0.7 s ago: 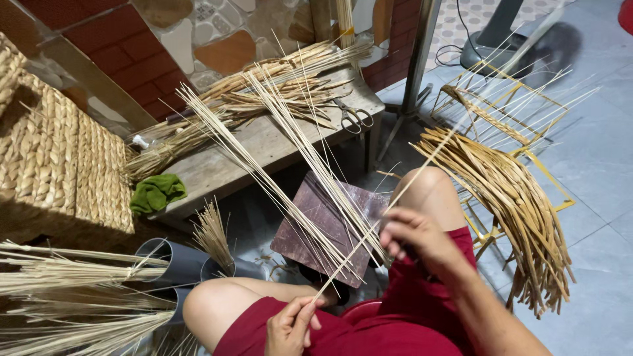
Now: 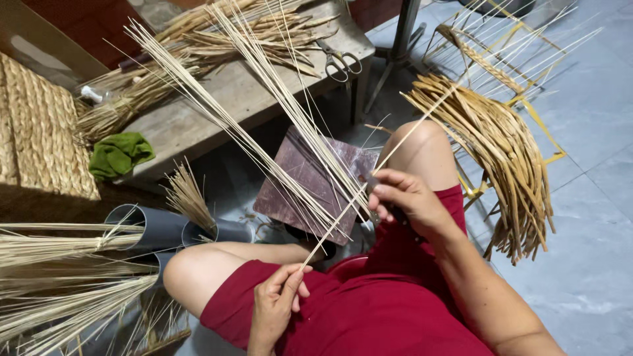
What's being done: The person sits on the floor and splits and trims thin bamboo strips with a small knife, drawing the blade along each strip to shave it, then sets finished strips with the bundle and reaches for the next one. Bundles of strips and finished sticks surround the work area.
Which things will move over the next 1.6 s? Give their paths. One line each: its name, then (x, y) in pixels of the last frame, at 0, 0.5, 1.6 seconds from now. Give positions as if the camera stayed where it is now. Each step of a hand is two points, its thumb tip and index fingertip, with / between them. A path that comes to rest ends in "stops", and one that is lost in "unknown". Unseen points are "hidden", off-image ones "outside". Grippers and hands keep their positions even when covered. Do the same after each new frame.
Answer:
long thin bamboo strip: (424, 118) (389, 122) hidden
small knife with dark handle: (390, 205) (371, 218) (329, 138)
left hand: (301, 272)/(310, 265) (314, 258)/(323, 254) (290, 155)/(286, 155)
right hand: (377, 191)/(365, 181) (357, 207)/(344, 197) (320, 128)/(312, 127)

